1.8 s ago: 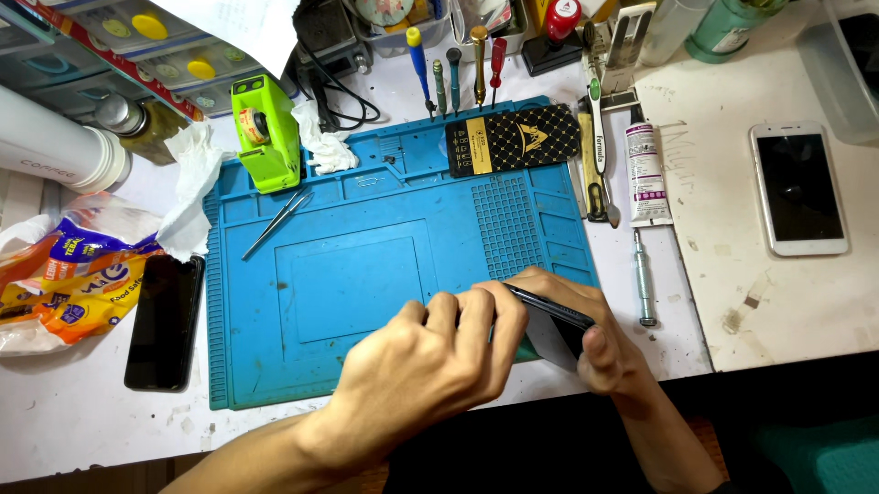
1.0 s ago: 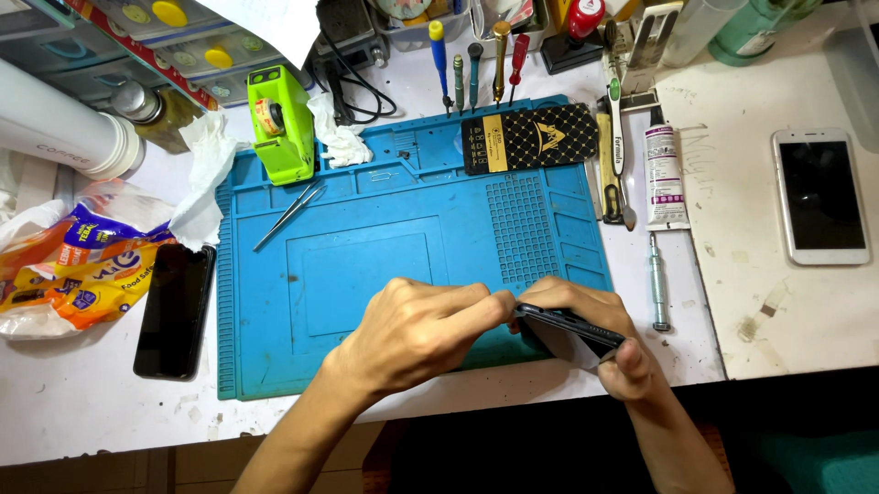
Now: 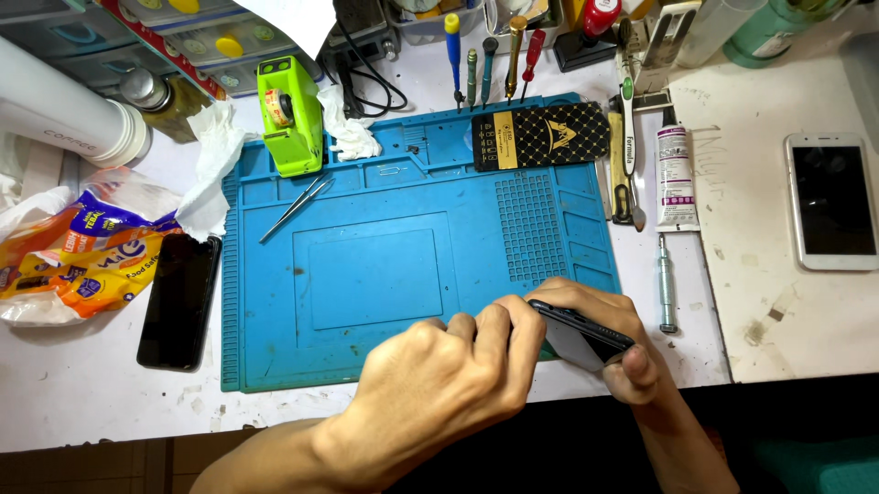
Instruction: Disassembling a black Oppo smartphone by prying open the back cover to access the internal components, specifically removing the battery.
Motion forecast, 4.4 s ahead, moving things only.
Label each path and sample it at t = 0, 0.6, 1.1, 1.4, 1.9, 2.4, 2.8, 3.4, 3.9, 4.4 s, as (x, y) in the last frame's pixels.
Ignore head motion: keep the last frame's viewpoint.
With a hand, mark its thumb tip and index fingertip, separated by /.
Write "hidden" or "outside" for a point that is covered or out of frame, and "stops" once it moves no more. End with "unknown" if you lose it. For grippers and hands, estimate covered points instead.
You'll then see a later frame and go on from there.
left hand: (494, 317)/(497, 318) (491, 312)/(501, 315) (489, 307)/(502, 306) (491, 300)/(502, 309) (494, 307)/(503, 309) (492, 316)/(514, 316) (505, 308)/(504, 305) (508, 317)/(498, 319) (493, 316)/(485, 308) (522, 318)/(502, 306)
right hand: (633, 350)/(526, 318) (636, 353)/(528, 314) (642, 347)/(533, 316) (653, 343)/(538, 317) (639, 350)/(532, 317) (647, 349)/(533, 311) (645, 354)/(524, 306) (648, 360)/(524, 317) (623, 365)/(516, 313) (648, 368)/(519, 314)

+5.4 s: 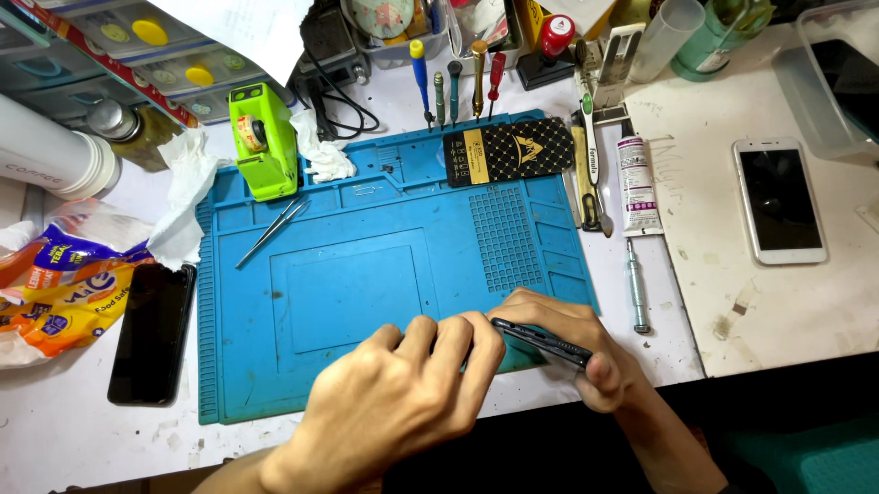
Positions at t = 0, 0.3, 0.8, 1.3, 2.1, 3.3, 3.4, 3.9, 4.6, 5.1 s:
black Oppo smartphone: (541, 344) (533, 344) (537, 339) (543, 341) (545, 325) (535, 324) (538, 323) (549, 326) stops
thin pry tool with dark handle: hidden (352, 411) (374, 416) (357, 390) (363, 376) (385, 407) (384, 405) (505, 305) (492, 308) hidden
left hand: (462, 338)/(467, 336) (469, 343)/(453, 329) (480, 336)/(459, 321) (467, 323)/(454, 320) (474, 321)/(468, 298) (490, 327)/(468, 304) (489, 326)/(465, 300) (472, 300)/(481, 295) (463, 292)/(483, 312) (465, 301)/(485, 316)
right hand: (597, 359)/(490, 335) (587, 374)/(477, 327) (587, 373)/(477, 321) (593, 363)/(483, 320) (594, 352)/(486, 310) (580, 354)/(480, 313) (583, 353)/(482, 311) (595, 336)/(494, 312) (618, 348)/(493, 322) (601, 331)/(500, 332)

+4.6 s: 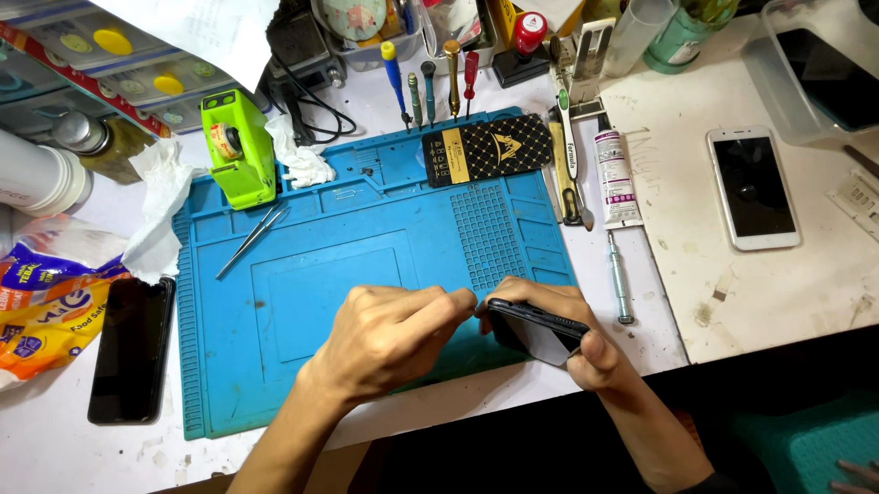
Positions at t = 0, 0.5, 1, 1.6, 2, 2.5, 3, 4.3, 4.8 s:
left hand: (448, 295)/(469, 314) (451, 304)/(472, 318) (466, 314)/(481, 319) (457, 298)/(470, 328) (458, 298)/(467, 329) (447, 309)/(466, 317) (465, 325)/(468, 314) (444, 313)/(462, 314) (451, 312)/(455, 306)
right hand: (602, 344)/(480, 323) (585, 328)/(487, 333) (581, 322)/(486, 330) (611, 344)/(489, 334) (610, 348)/(489, 335) (579, 334)/(493, 342) (576, 335)/(488, 335) stops

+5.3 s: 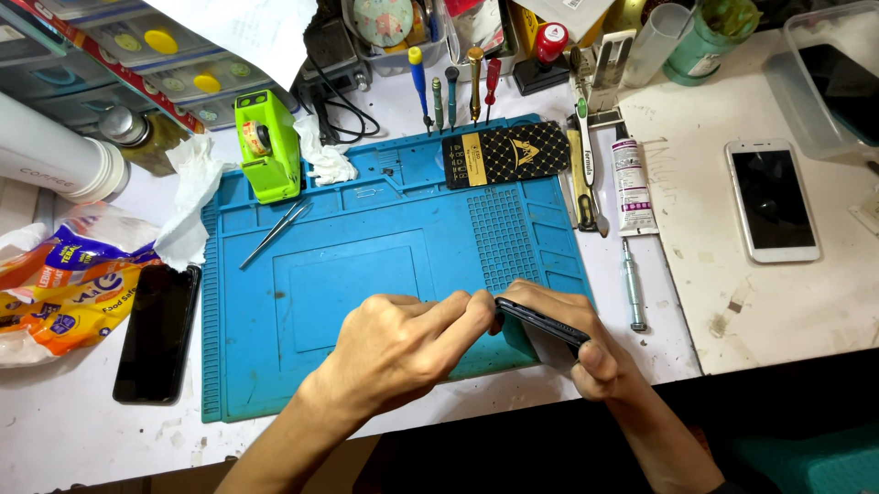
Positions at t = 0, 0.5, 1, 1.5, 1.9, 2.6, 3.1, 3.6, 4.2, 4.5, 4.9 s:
left hand: (480, 308)/(476, 308) (462, 303)/(481, 307) (473, 308)/(470, 307) (464, 314)/(466, 309) (475, 314)/(475, 309) (477, 300)/(481, 299) (466, 300)/(473, 300) (475, 302)/(486, 304) (466, 309)/(475, 320) (465, 324)/(468, 331) (469, 326)/(465, 313)
right hand: (588, 339)/(496, 327) (588, 331)/(490, 323) (589, 338)/(494, 322) (584, 339)/(494, 324) (592, 343)/(497, 322) (595, 331)/(515, 327) (593, 335)/(508, 325) (594, 334)/(515, 327) (577, 352)/(503, 335) stops

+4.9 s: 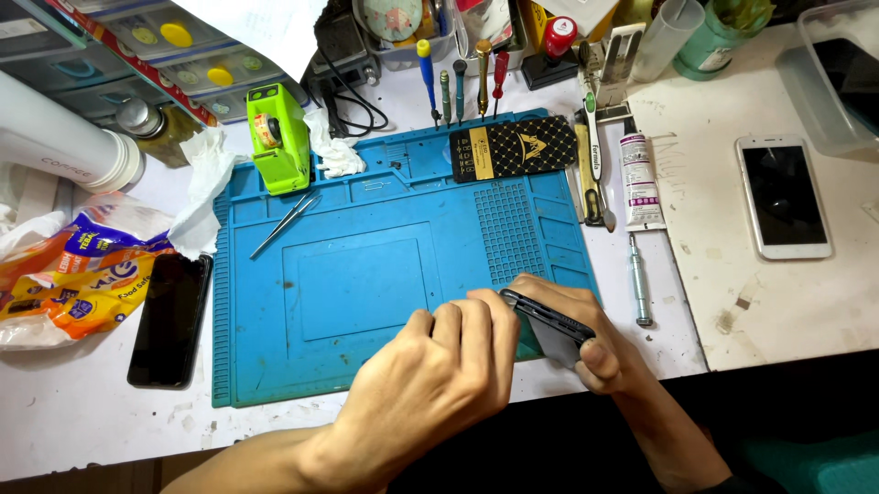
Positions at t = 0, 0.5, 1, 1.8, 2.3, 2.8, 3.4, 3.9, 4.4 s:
black Oppo smartphone: (551, 324) (550, 320) (554, 321) (549, 318) (540, 314) (542, 322) (537, 342) (524, 345) (540, 325)
thin pry tool with dark handle: hidden hidden hidden hidden hidden hidden hidden (337, 354) (487, 310)
left hand: (474, 312)/(471, 301) (475, 307)/(480, 302) (462, 302)/(477, 302) (480, 303)/(480, 291) (468, 300)/(461, 293) (461, 305)/(467, 309) (458, 315)/(460, 323) (444, 336)/(451, 318) (464, 317)/(474, 309)
right hand: (590, 337)/(506, 323) (585, 332)/(520, 326) (592, 333)/(513, 319) (583, 328)/(498, 310) (576, 341)/(477, 299) (568, 338)/(498, 320) (554, 367)/(481, 309) (552, 385)/(472, 314) (571, 336)/(487, 316)

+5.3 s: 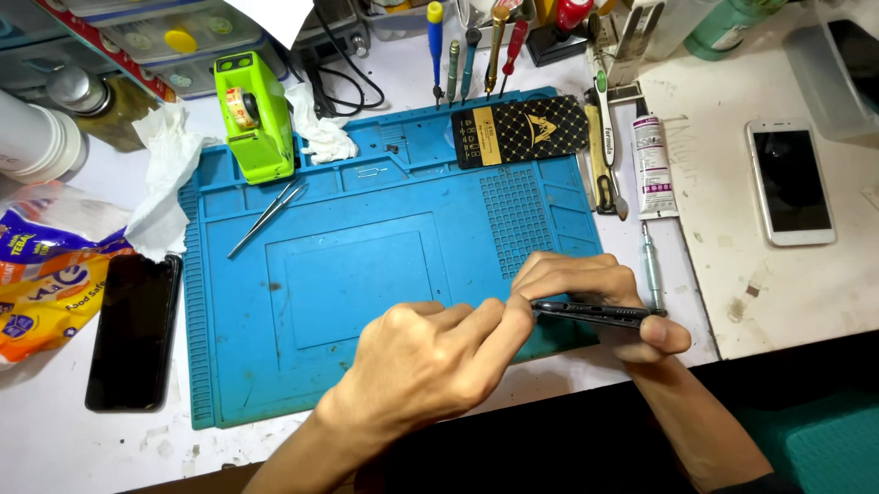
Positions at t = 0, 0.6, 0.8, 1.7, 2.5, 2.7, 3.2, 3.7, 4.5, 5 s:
black Oppo smartphone: (591, 316) (594, 307) (591, 311) (590, 310) (592, 305) (589, 306) (592, 301) (596, 301) (584, 328) (582, 357)
thin pry tool with dark handle: hidden hidden hidden (526, 299) hidden hidden hidden hidden (523, 310) (519, 337)
left hand: (492, 309)/(507, 319) (508, 310)/(515, 309) (497, 308)/(507, 323) (505, 308)/(506, 309) (501, 302)/(512, 302) (487, 308)/(500, 308) (490, 296)/(505, 296) (496, 291)/(510, 305) (486, 304)/(497, 317) (484, 352)/(500, 341)
right hand: (642, 325)/(522, 311) (673, 333)/(522, 305) (633, 325)/(520, 307) (638, 324)/(522, 301) (661, 328)/(530, 296) (653, 328)/(527, 298) (646, 322)/(525, 290) (682, 326)/(524, 292) (634, 350)/(511, 309) (635, 388)/(502, 329)

